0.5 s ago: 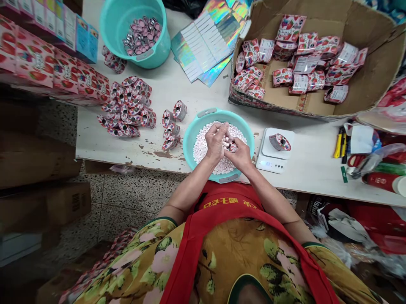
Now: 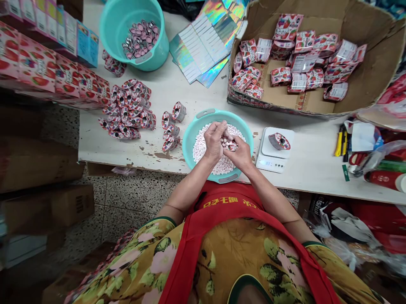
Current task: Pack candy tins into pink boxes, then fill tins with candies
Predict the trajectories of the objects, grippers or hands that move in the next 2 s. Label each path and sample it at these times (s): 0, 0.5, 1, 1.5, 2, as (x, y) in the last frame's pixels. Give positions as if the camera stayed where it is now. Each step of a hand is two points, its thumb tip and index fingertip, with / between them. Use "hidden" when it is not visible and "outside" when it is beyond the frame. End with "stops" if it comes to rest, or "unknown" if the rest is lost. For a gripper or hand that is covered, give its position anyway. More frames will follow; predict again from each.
strawberry-print candy pouch: (229, 144) (231, 147) (272, 171) (309, 177) (309, 175)
left hand: (224, 117)/(223, 130) (215, 115)/(215, 124) (236, 147)/(237, 147) (281, 142)/(285, 144) (228, 149)/(228, 149)
right hand: (222, 148)/(225, 140) (224, 151)/(227, 142) (264, 173)/(268, 164) (301, 176)/(306, 172) (304, 174)/(311, 170)

